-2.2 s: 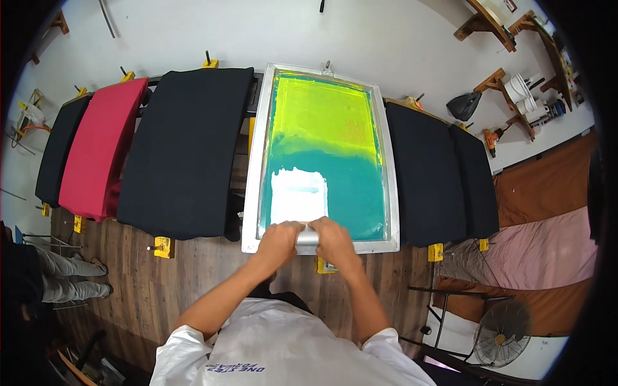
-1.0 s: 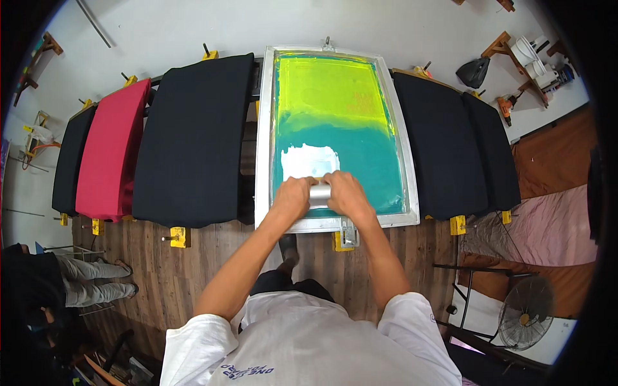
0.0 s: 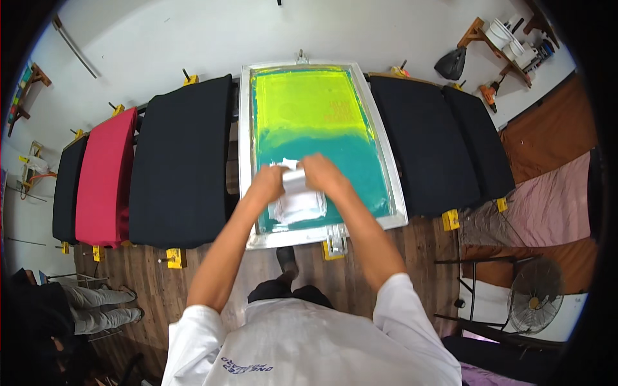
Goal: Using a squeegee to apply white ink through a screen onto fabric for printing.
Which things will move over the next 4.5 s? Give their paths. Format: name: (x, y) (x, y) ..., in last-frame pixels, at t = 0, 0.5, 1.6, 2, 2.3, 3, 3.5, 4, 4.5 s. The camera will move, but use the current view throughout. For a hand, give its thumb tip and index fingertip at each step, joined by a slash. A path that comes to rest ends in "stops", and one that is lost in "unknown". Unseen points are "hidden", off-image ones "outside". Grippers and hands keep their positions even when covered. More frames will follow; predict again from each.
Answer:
squeegee with aluminium handle: (294, 179) (298, 170) (306, 205) (307, 220) (308, 226) (300, 228) stops
left hand: (281, 187)/(291, 175) (282, 181)/(293, 171) (292, 214)/(301, 201) (297, 243)/(301, 216) (307, 245)/(298, 216) (245, 216)/(242, 213) (239, 209)/(243, 224) stops
right hand: (311, 179)/(303, 177) (316, 178)/(305, 171) (323, 214)/(312, 201) (322, 237)/(312, 214) (322, 246)/(314, 215) (392, 199)/(401, 194) (392, 191)/(394, 201) stops

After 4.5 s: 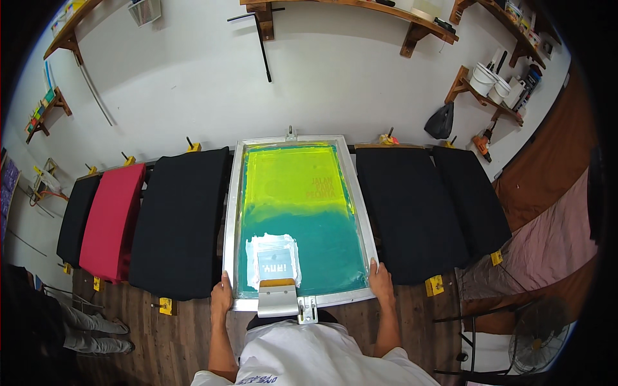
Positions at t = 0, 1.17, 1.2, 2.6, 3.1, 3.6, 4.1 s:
aluminium-framed green and yellow printing screen: (298, 215) (293, 213) (292, 213) (182, 216) (181, 215) (184, 218) (185, 219)
left hand: (223, 272)/(228, 286) (214, 265)/(221, 280) (211, 264)/(218, 279) (123, 256)/(138, 264) (124, 258)/(136, 270) (130, 263)/(141, 272) (133, 263)/(145, 273)
right hand: (373, 260)/(375, 268) (385, 260)/(378, 269) (384, 262)/(377, 270) (257, 267)/(267, 282) (250, 271)/(259, 284) stops

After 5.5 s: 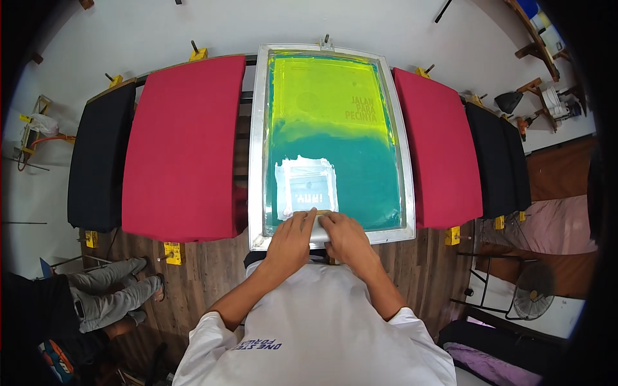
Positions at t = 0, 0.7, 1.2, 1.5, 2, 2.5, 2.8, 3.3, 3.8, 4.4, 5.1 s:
squeegee with aluminium handle: (317, 230) (297, 171) (297, 218) (314, 189) (297, 217) (313, 225) (310, 193) (310, 224) (321, 207) (304, 205) (310, 200)
left hand: (306, 243)/(317, 214) (279, 180)/(290, 171) (280, 228)/(290, 214) (300, 198)/(311, 187) (275, 233)/(295, 208) (295, 232)/(309, 214) (291, 198)/(306, 184) (290, 232)/(306, 211) (303, 208)/(318, 198) (287, 219)/(302, 198) (290, 207)/(303, 189)
right hand: (330, 239)/(320, 219) (313, 180)/(306, 173) (316, 220)/(304, 211) (331, 201)/(322, 193) (311, 226)/(301, 212) (333, 234)/(317, 214) (325, 196)/(315, 187) (327, 227)/(314, 213) (337, 214)/(329, 198) (324, 219)/(311, 200) (324, 205)/(316, 193)

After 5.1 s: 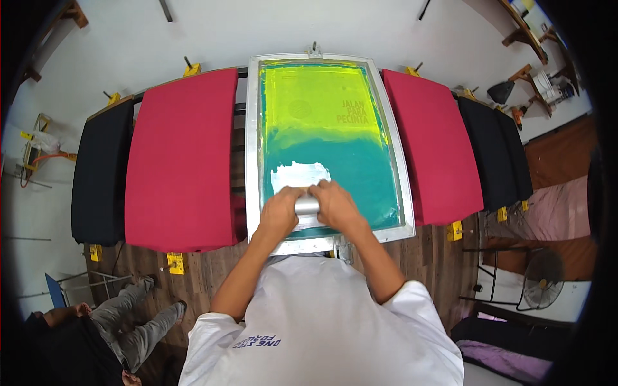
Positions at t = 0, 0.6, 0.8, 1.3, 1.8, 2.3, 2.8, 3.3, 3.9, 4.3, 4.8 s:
squeegee with aluminium handle: (307, 204) (307, 196) (310, 232) (305, 207) (296, 195) (309, 216) (318, 231) (310, 206) (301, 187) (298, 220) (301, 227)
left hand: (289, 212)/(301, 194) (291, 204)/(302, 189) (293, 240)/(305, 220) (289, 216)/(301, 198) (281, 204)/(293, 187) (290, 222)/(303, 204) (299, 238)/(310, 220) (293, 216)/(302, 199) (286, 194)/(296, 180) (282, 227)/(295, 208) (284, 235)/(297, 215)
right hand: (322, 208)/(313, 197) (323, 200)/(313, 190) (325, 236)/(314, 221) (320, 211)/(308, 200) (314, 198)/(303, 189) (324, 216)/(312, 206) (334, 236)/(321, 220) (327, 211)/(314, 197) (318, 191)/(308, 180) (315, 222)/(306, 211) (315, 228)/(309, 218)

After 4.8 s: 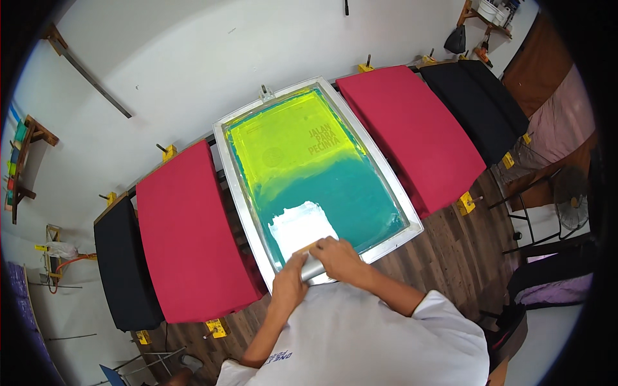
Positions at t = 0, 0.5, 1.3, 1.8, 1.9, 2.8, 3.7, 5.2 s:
squeegee with aluminium handle: (311, 263) (297, 237) (303, 251) (293, 225) (295, 229) (311, 252) (327, 264) (312, 225)
left hand: (298, 276)/(303, 254) (287, 251)/(293, 230) (292, 263)/(297, 240) (283, 237)/(291, 220) (285, 238)/(292, 220) (300, 263)/(304, 245) (312, 275)/(317, 253) (298, 242)/(304, 229)
right hand: (325, 259)/(316, 253) (313, 233)/(301, 227) (319, 246)/(306, 238) (310, 223)/(300, 217) (311, 225)/(301, 219) (329, 250)/(316, 241) (345, 260)/(325, 250) (328, 227)/(313, 222)

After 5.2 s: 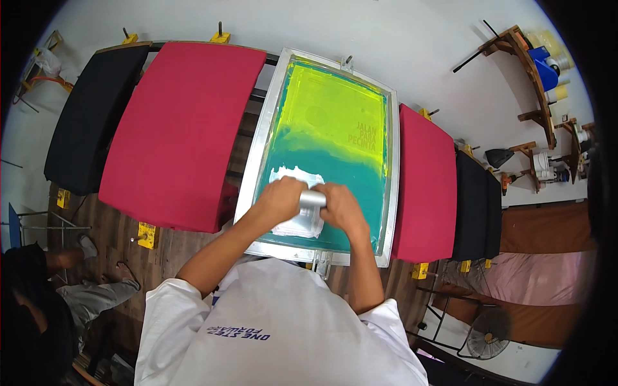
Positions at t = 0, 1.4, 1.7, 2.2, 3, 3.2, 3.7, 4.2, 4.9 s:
squeegee with aluminium handle: (312, 199) (297, 228) (299, 200) (292, 234) (296, 200) (295, 213) (291, 241) (299, 243) (299, 237)
left hand: (290, 205)/(302, 197) (274, 236)/(294, 219) (282, 204)/(297, 194) (274, 237)/(291, 223) (279, 201)/(297, 187) (277, 218)/(296, 202) (271, 249)/(288, 230) (273, 253)/(289, 233) (282, 245)/(292, 227)
right hand: (325, 211)/(314, 197) (308, 239)/(305, 225) (314, 210)/(309, 200) (308, 241)/(302, 228) (312, 208)/(307, 194) (311, 224)/(306, 208) (305, 254)/(301, 233) (315, 263)/(321, 237) (321, 275)/(319, 280)

